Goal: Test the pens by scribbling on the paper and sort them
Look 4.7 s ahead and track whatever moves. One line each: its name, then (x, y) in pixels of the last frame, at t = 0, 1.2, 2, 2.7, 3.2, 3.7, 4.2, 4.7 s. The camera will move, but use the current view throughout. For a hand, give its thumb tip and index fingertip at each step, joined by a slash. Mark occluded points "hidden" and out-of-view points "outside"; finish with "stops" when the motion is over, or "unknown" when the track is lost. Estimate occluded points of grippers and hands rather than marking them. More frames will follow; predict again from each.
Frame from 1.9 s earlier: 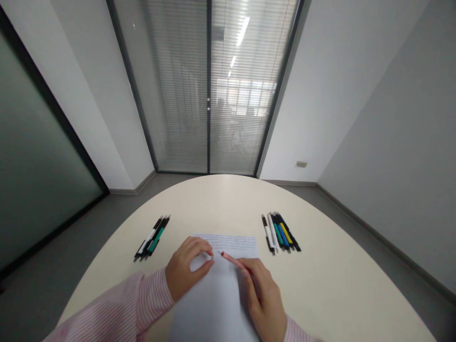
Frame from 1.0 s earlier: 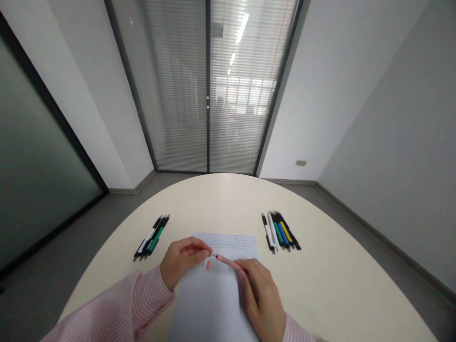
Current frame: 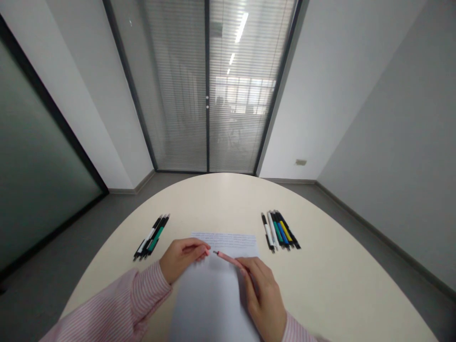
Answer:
pink pen: (235, 262) (230, 264) (230, 265) (230, 266) (231, 261) (276, 244) (278, 240) (267, 234)
left hand: (208, 248)/(210, 251) (209, 254)/(212, 254) (210, 257)/(210, 255) (209, 256)/(210, 256) (206, 252)/(205, 251) (215, 284)/(217, 281) (212, 292)/(221, 287) (213, 292)/(221, 291)
right hand: (244, 270)/(231, 260) (243, 271)/(236, 269) (240, 270)/(235, 272) (238, 269)/(236, 275) (236, 272)/(239, 265) (297, 225)/(282, 227) (296, 218)/(293, 243) (271, 218)/(252, 221)

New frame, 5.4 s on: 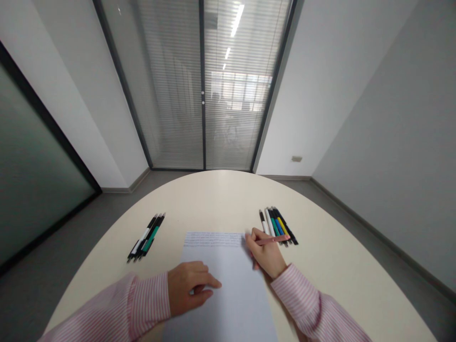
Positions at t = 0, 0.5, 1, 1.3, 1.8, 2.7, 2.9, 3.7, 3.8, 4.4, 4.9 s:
pink pen: (271, 239) (269, 241) (268, 239) (269, 239) (287, 249) (272, 266) (277, 275) (308, 229) (299, 228) (291, 228) (291, 228)
left hand: (211, 290)/(219, 290) (212, 291)/(219, 289) (212, 291)/(219, 288) (212, 292)/(219, 289) (211, 294)/(218, 291) (211, 297)/(218, 293) (211, 297)/(217, 292) (211, 296)/(218, 292) (211, 295)/(218, 292) (210, 295)/(218, 291) (209, 300)/(203, 302)
right hand: (245, 235)/(253, 247) (245, 236)/(253, 248) (246, 236)/(253, 247) (247, 237)/(254, 247) (255, 228)/(253, 240) (286, 229)/(279, 250) (288, 229)/(289, 262) (310, 228)/(313, 229) (303, 230)/(305, 231) (301, 229)/(296, 228) (221, 303)/(227, 313)

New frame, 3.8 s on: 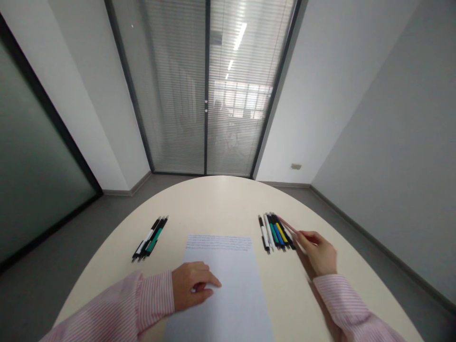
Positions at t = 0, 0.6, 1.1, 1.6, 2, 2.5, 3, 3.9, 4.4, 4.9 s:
green pen with black grip: (156, 237) (156, 237) (156, 237) (156, 237) (168, 228) (212, 253) (237, 264) stops
metal pen tip cone: hidden hidden hidden hidden hidden (186, 237) (211, 262) stops
left hand: (212, 291)/(218, 289) (211, 291)/(219, 288) (210, 296)/(205, 297) (169, 229)/(168, 225) (169, 229)/(171, 221) (205, 248)/(197, 241) (214, 267)/(215, 263) (210, 265)/(212, 263) (208, 262)/(209, 266) (208, 263)/(210, 260)
right hand: (298, 234)/(300, 235) (295, 232)/(291, 232) (221, 299)/(226, 308) (222, 299)/(228, 309) (223, 298)/(229, 309) (228, 280)/(231, 263) (246, 255)/(240, 257) (238, 260)/(234, 259) stops

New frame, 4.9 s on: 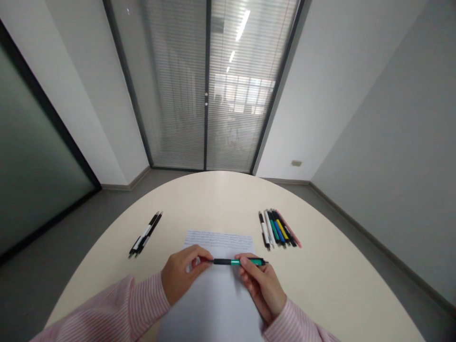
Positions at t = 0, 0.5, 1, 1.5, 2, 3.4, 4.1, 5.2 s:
green pen with black grip: (239, 262) (239, 261) (239, 261) (240, 261) (243, 258) (253, 269) (261, 264) (264, 261)
metal pen tip cone: (212, 261) (211, 259) (210, 258) (209, 260) (200, 255) (205, 255) stops
small pen spring: hidden hidden hidden hidden (216, 253) (203, 271) (208, 261) hidden
thin ink refill: hidden hidden hidden hidden hidden (214, 270) (228, 258) (211, 263)
left hand: (208, 262)/(210, 258) (209, 259)/(211, 259) (206, 256)/(207, 265) (209, 263)/(202, 260) (198, 258)/(203, 258) (208, 270)/(214, 271) (208, 265)/(203, 272) (202, 281)/(205, 285)
right hand: (241, 258)/(237, 257) (242, 259)/(238, 256) (242, 257)/(238, 256) (243, 257)/(238, 256) (247, 255)/(243, 253) (244, 269)/(246, 267) (249, 259)/(249, 260) (252, 252)/(252, 248)

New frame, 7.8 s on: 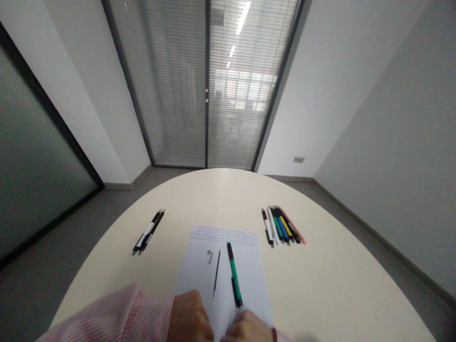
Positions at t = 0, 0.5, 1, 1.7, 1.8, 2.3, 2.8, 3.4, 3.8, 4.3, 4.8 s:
green pen with black grip: (234, 274) (234, 274) (235, 272) (237, 262) (236, 264) (237, 273) (236, 275) (235, 276) (236, 271) stops
small pen spring: (211, 257) (211, 257) (211, 257) (211, 257) (211, 257) (211, 257) (211, 257) (213, 260) (215, 261) (217, 264) (210, 244)
thin ink refill: (217, 274) (217, 274) (217, 274) (216, 275) (216, 278) (188, 239) (193, 242) (210, 257) (213, 250) (218, 242) (214, 247)
left hand: outside outside outside (219, 288)/(219, 288) (220, 292)/(219, 291) (178, 236)/(183, 235) (183, 240)/(188, 238) (208, 261)/(213, 261) (209, 258)/(212, 250) (210, 265)/(213, 267) (204, 244)/(203, 242)
right hand: outside (228, 300)/(234, 319) (231, 278)/(230, 283) (239, 273)/(236, 252) (238, 274)/(234, 258) (240, 281)/(233, 277) (239, 282)/(232, 278) (236, 282)/(230, 278) (239, 279)/(232, 274) stops

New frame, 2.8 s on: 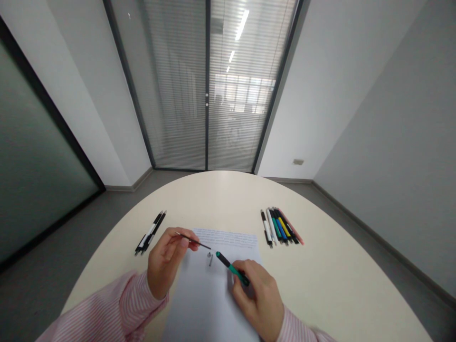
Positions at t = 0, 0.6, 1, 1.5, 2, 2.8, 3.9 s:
small pen spring: (211, 261) (213, 261) (215, 261) (217, 261) (210, 242) (208, 249) (207, 251)
thin ink refill: (194, 240) (210, 255) (213, 248) (218, 241) (214, 246) hidden hidden
left hand: (185, 237)/(189, 236) (208, 258)/(214, 258) (209, 255)/(212, 248) (211, 262)/(213, 264) (205, 242)/(204, 241) (206, 250)/(208, 243) (205, 253)/(205, 244)
right hand: (238, 278)/(231, 274) (235, 279)/(229, 274) (238, 275)/(231, 271) (239, 273)/(234, 269) (241, 274)/(234, 270) (238, 275)/(231, 269) (237, 276)/(227, 265)

